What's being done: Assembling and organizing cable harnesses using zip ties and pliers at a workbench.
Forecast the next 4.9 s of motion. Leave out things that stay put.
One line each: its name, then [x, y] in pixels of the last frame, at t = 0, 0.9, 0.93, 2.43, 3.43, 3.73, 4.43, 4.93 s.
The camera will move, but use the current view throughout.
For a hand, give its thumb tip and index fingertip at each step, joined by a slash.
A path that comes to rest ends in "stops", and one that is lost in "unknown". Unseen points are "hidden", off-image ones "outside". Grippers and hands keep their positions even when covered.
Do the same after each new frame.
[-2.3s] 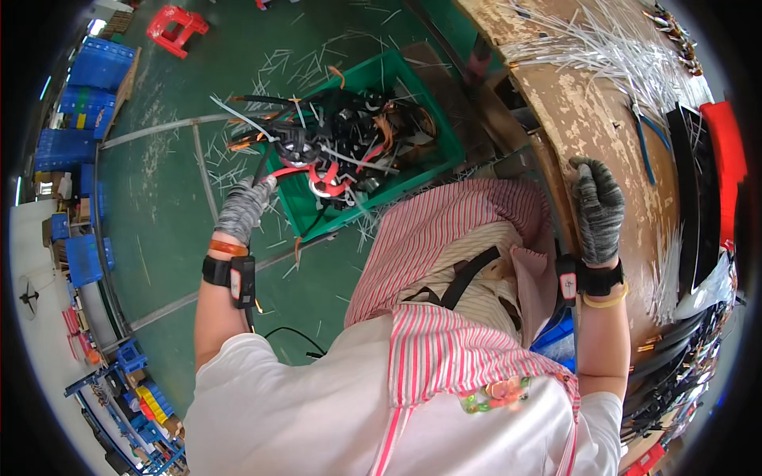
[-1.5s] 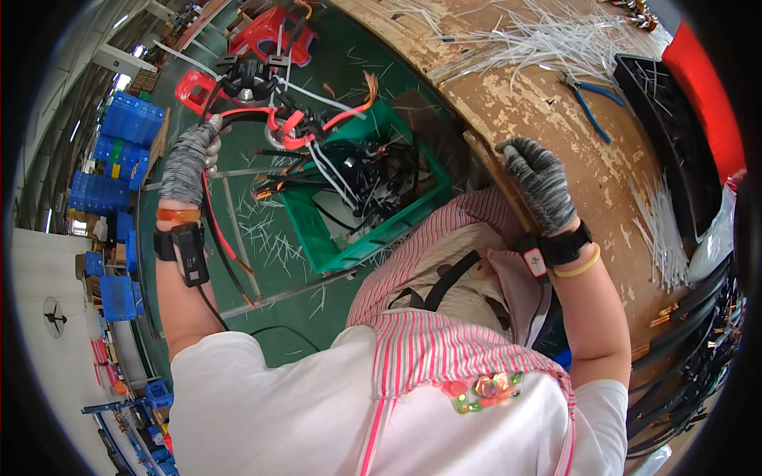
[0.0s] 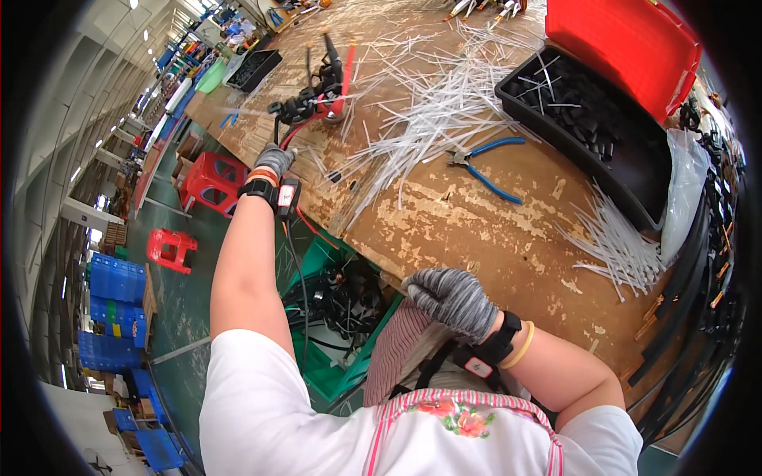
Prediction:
black cable harness with clamp: hidden hidden hidden [280, 346] [426, 271] [376, 262] [415, 252] [394, 193]
black cable harness with clamp: [289, 111] hidden hidden hidden [274, 134] stops
left hand: [293, 149]/[272, 147] [274, 245]/[274, 243] [280, 261]/[283, 261] [233, 339]/[245, 331] [386, 268]/[388, 235] [382, 277]/[393, 262] [406, 293]/[389, 242] [413, 211]/[391, 191]
right hand: [411, 293]/[412, 289] [426, 282]/[417, 279] [426, 280]/[417, 277] [447, 252]/[438, 247] [428, 304]/[409, 285] [398, 291]/[380, 279] [433, 265]/[433, 246] [508, 176]/[502, 144]

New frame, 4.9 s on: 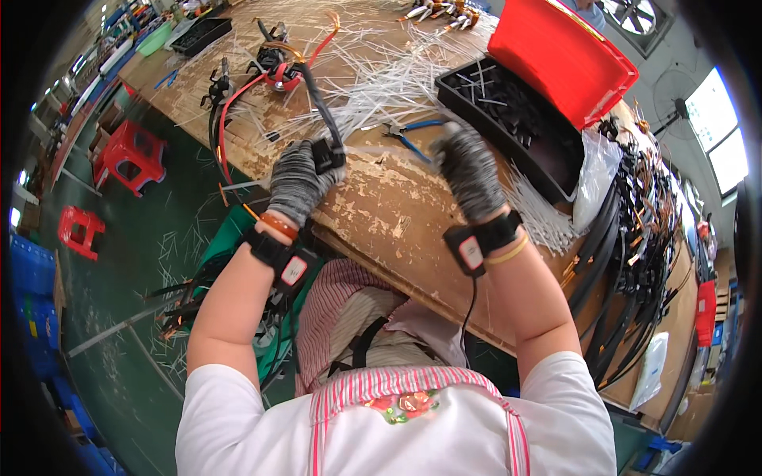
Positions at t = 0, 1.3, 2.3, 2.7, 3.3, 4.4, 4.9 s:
black cable harness with clamp: [327, 155] [320, 141] [318, 142] [319, 144] [350, 166] [314, 156] [313, 157]
blue-handled cutting pliers: [406, 133] [370, 148] [355, 133] [373, 149] [367, 154] [356, 158] [349, 150]
left hand: [343, 173]/[324, 154] [340, 153]/[306, 149] [340, 152]/[305, 150] [335, 156]/[312, 148] [330, 207]/[356, 182] [335, 170]/[317, 152] [333, 171]/[313, 152]
right hand: [442, 140]/[437, 117] [375, 167]/[378, 151] [351, 144]/[356, 153] [379, 148]/[358, 153] [367, 173]/[341, 162] [368, 180]/[366, 145] [352, 168]/[360, 164]

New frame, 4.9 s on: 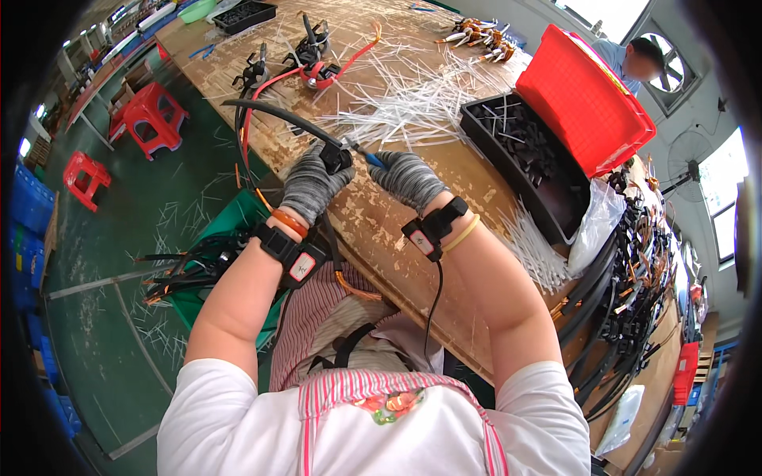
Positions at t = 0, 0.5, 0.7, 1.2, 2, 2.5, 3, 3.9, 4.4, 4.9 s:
black cable harness with clamp: [336, 157] [325, 155] [332, 171] [545, 267] [624, 380] [629, 371] hidden hidden hidden hidden
blue-handled cutting pliers: [371, 158] [386, 163] stops
left hand: [352, 175]/[336, 153] [341, 166]/[339, 154] [347, 181]/[339, 158] [453, 248]/[488, 187] [405, 234]/[410, 225] [408, 237]/[412, 228] [412, 241]/[416, 233] [410, 244]/[415, 235] [415, 247]/[419, 236] [263, 109]/[251, 87]
right hand: [370, 176]/[378, 173] [382, 173]/[391, 151] [374, 176]/[374, 137] [599, 272]/[608, 274] [629, 378]/[628, 383] [632, 363]/[634, 365] [642, 317]/[645, 308] unknown

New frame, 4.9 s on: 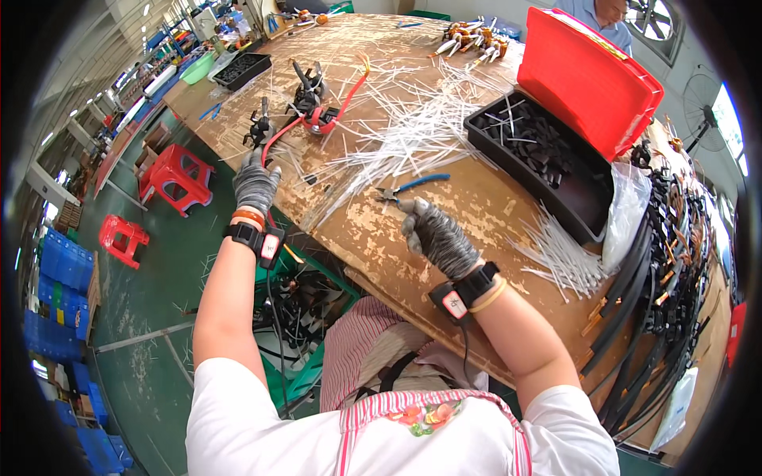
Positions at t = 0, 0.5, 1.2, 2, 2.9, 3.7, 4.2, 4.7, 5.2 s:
red cable harness with black clamp: [323, 120] [317, 124] [304, 140] [311, 137] [355, 200] stops
blue-handled cutting pliers: [404, 193] [404, 193] [404, 193] [404, 193] [404, 193] [406, 208] [389, 205] [382, 202] [404, 198]
left hand: [274, 167]/[257, 148] [276, 188]/[273, 179] [279, 221]/[273, 216] [313, 155]/[299, 122] [358, 213]/[341, 190] [363, 206]/[342, 190] [366, 207]/[336, 190] [363, 207]/[334, 189] [358, 211]/[339, 190]
right hand: [423, 205]/[404, 207] [413, 210]/[398, 219] [408, 217]/[395, 221] [405, 218]/[393, 222] [420, 221]/[429, 171] [411, 225]/[417, 205] [398, 229]/[408, 198] [383, 219]/[390, 199] [404, 199]/[392, 201]

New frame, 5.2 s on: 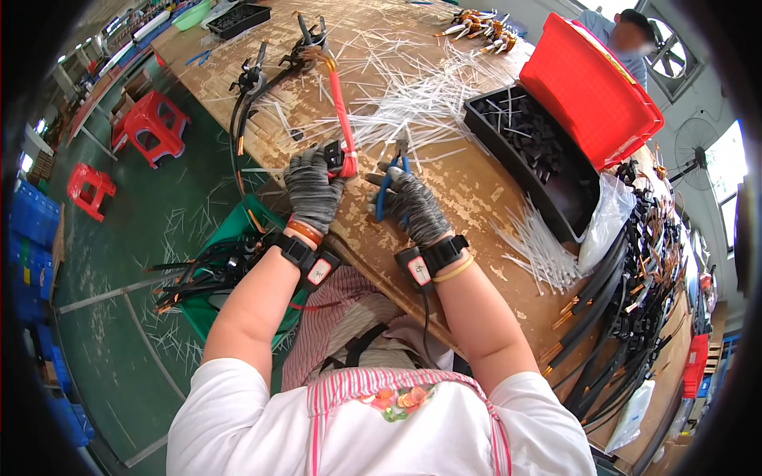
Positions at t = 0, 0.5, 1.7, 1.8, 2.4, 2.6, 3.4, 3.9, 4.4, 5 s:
red cable harness with black clamp: [342, 159] [403, 212] [337, 175] [336, 175] [338, 179] [343, 198] [698, 314] [631, 364] [634, 359] [634, 357]
blue-handled cutting pliers: [394, 167] [377, 169] [371, 171] [370, 170] [399, 170] stops
left hand: [343, 173]/[327, 149] [364, 217]/[388, 203] [343, 189]/[323, 164] [342, 189]/[323, 164] [344, 191]/[328, 167] [326, 202]/[318, 168] [410, 232]/[425, 200] [418, 241]/[431, 221] [407, 238]/[418, 219] [418, 246]/[428, 227]
right hand: [395, 167]/[382, 167] [375, 182]/[361, 181] [387, 189]/[380, 153] [384, 187]/[376, 153] [402, 176]/[405, 170] [386, 170]/[385, 137] [681, 355]/[686, 342] [615, 362]/[612, 369] [615, 353]/[621, 347] [612, 308]/[614, 297]

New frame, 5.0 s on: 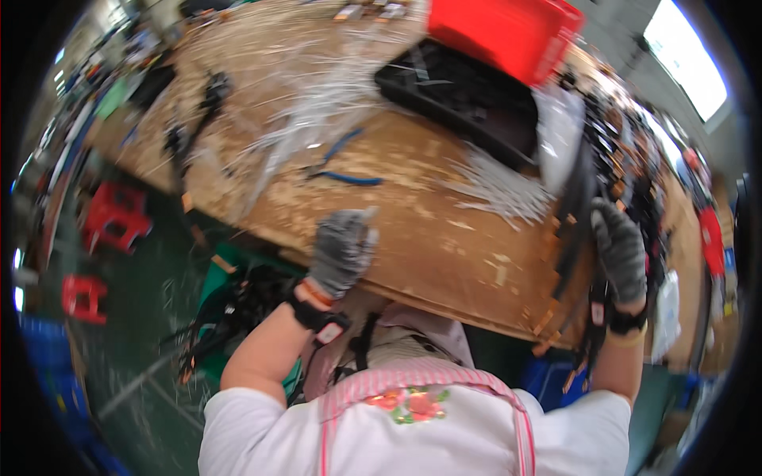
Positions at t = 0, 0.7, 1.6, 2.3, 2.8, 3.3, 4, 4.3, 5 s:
red cable harness with black clamp: [641, 260] [623, 262] stops
black cable harness with clamp: [176, 140] [176, 140] [207, 143] [181, 157] [260, 168] [289, 171] [293, 169] [292, 169] [284, 179]
bunch of black cable harnesses: [215, 92] [215, 92] [232, 99] stops
blue-handled cutting pliers: [335, 168] [335, 168] [329, 176] [333, 163] [318, 182] [333, 169] [325, 164] [324, 162] [333, 173]
left hand: [372, 231]/[374, 209] [202, 217]/[182, 208] [194, 174]/[175, 170] [189, 161]/[173, 161] [275, 175]/[257, 164] [308, 175]/[281, 171] [310, 172]/[282, 164] [305, 171]/[283, 166] [291, 185]/[264, 163]
right hand: [596, 218]/[594, 206] [367, 189]/[352, 138] [351, 191]/[347, 159] [333, 188]/[328, 164] [334, 203]/[331, 161] [343, 192]/[344, 152] [332, 186]/[330, 150] [322, 177]/[329, 167] [329, 164]/[316, 174]

